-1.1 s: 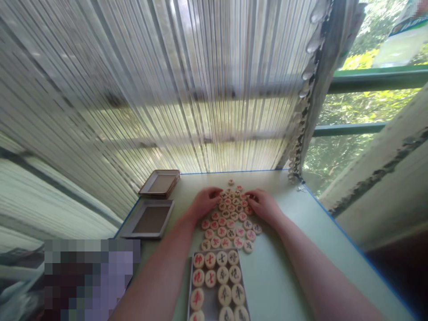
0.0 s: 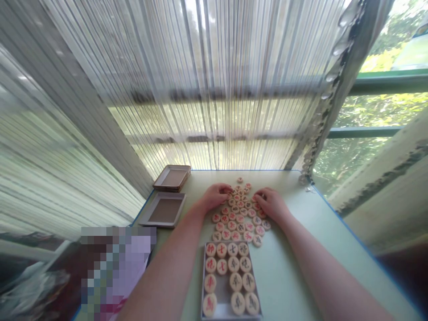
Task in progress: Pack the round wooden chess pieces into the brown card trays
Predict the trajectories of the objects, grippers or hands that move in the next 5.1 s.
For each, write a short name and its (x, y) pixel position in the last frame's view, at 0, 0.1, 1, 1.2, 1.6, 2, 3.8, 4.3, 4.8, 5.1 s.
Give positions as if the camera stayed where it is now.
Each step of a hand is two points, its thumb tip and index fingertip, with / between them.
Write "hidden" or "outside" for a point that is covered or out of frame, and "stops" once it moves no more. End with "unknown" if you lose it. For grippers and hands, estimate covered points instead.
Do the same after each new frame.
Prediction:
right hand: (257, 195)/(255, 197) (257, 195)/(255, 197) (257, 195)/(254, 197) (257, 195)/(255, 197) (256, 196)/(254, 197) (256, 198)/(255, 198) (232, 229)/(239, 229) unknown

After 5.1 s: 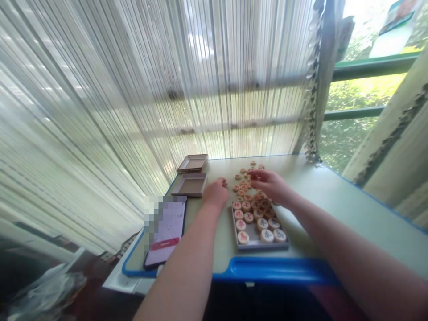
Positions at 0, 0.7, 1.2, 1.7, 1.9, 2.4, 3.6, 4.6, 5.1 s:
round wooden chess piece: (252, 177) (246, 195) (247, 205) (248, 209) (248, 209) (250, 213) (248, 214) hidden hidden
round wooden chess piece: hidden hidden hidden hidden hidden hidden (253, 188) (254, 184) (257, 226)
left hand: (224, 188)/(228, 183) (227, 190)/(232, 186) (226, 191)/(232, 186) (227, 191)/(232, 186) (227, 191)/(232, 186) (228, 191)/(233, 186) (230, 188)/(239, 187) (223, 184)/(231, 181) (227, 196)/(235, 196)
right hand: (252, 181)/(247, 174) (254, 205)/(247, 199) (252, 218)/(246, 210) (251, 218)/(246, 211) (252, 218)/(245, 210) (255, 213)/(248, 209) (252, 190)/(251, 189) (255, 188)/(253, 185) (260, 232)/(257, 231)

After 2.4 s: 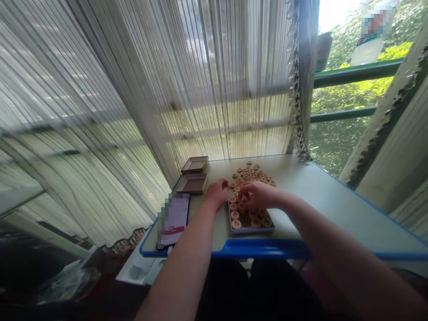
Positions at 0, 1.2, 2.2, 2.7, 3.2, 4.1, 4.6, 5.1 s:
round wooden chess piece: hidden (245, 185) (244, 182) (246, 215) (247, 223) stops
left hand: (223, 188)/(228, 184) (225, 185)/(234, 185) (219, 182)/(227, 179) (222, 192)/(229, 192) (224, 194)/(231, 195) stops
right hand: (244, 205)/(239, 202) (244, 187)/(244, 186) (244, 184)/(243, 182) (247, 219)/(245, 219) (245, 227)/(244, 227) (250, 224)/(246, 225) (272, 195)/(265, 192) (268, 195)/(261, 196)

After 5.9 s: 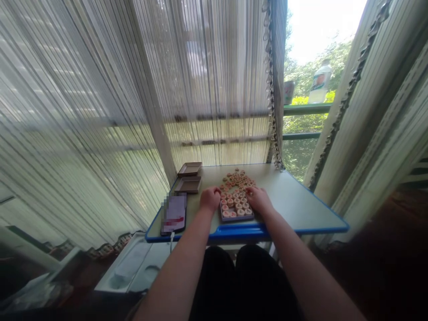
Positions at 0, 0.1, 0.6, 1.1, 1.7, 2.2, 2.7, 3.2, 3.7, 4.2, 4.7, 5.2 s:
round wooden chess piece: (248, 194) (248, 196) (232, 208) (232, 212) stops
left hand: (216, 194)/(221, 194) (216, 193)/(221, 194) (216, 193)/(221, 194) (217, 193)/(222, 194) (217, 193)/(222, 194) (218, 193)/(222, 195) (218, 193)/(223, 195) (218, 193)/(223, 195) (217, 192)/(222, 194) (215, 191)/(220, 192) (222, 176)/(225, 175) (222, 180)/(225, 180)
right hand: (247, 194)/(245, 190) (248, 193)/(246, 190) (234, 214)/(231, 210) (234, 215)/(231, 213) (234, 213)/(230, 213) (234, 214)/(230, 212) (234, 213)/(232, 212) (232, 213)/(231, 210) (242, 199)/(239, 196) (248, 192)/(244, 186) (244, 183)/(237, 182) (239, 188)/(235, 189)

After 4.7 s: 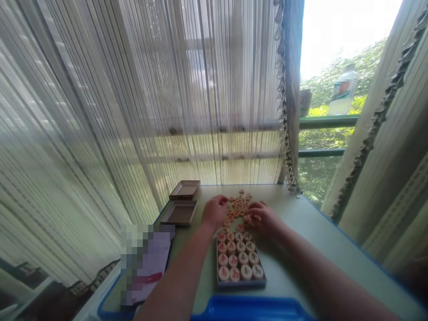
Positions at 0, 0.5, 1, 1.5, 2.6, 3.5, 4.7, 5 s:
round wooden chess piece: hidden hidden (240, 218) (246, 216) (241, 268) (241, 266) hidden hidden
left hand: (223, 204)/(227, 203) (223, 209)/(227, 209) (226, 212)/(229, 211) (226, 211)/(229, 209) (214, 231)/(218, 233) stops
right hand: (251, 214)/(243, 213) (245, 221)/(240, 222) (241, 222)/(241, 222) (243, 219)/(242, 216) (239, 279)/(234, 271) (238, 275)/(238, 267) (267, 223)/(267, 220) (274, 221)/(269, 218)

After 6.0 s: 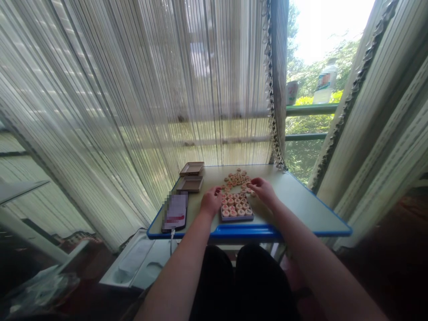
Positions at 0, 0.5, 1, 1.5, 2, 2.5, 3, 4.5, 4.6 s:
round wooden chess piece: (249, 185) (235, 193) (233, 196) (234, 198) (233, 203) (234, 204) (234, 203) (230, 203) (230, 204)
left hand: (220, 193)/(222, 191) (230, 200)/(232, 191) (232, 201)/(233, 194) (227, 202)/(230, 193) (226, 204)/(231, 205) (224, 204)/(232, 206) (225, 204)/(232, 207) (221, 201)/(226, 206) (221, 201)/(226, 206)
right hand: (247, 186)/(249, 185) (233, 194)/(237, 194) (234, 198)/(232, 195) (234, 201)/(234, 200) (233, 205)/(233, 205) (236, 205)/(232, 207) (235, 205)/(232, 207) (232, 209)/(227, 208) (232, 209)/(228, 209)

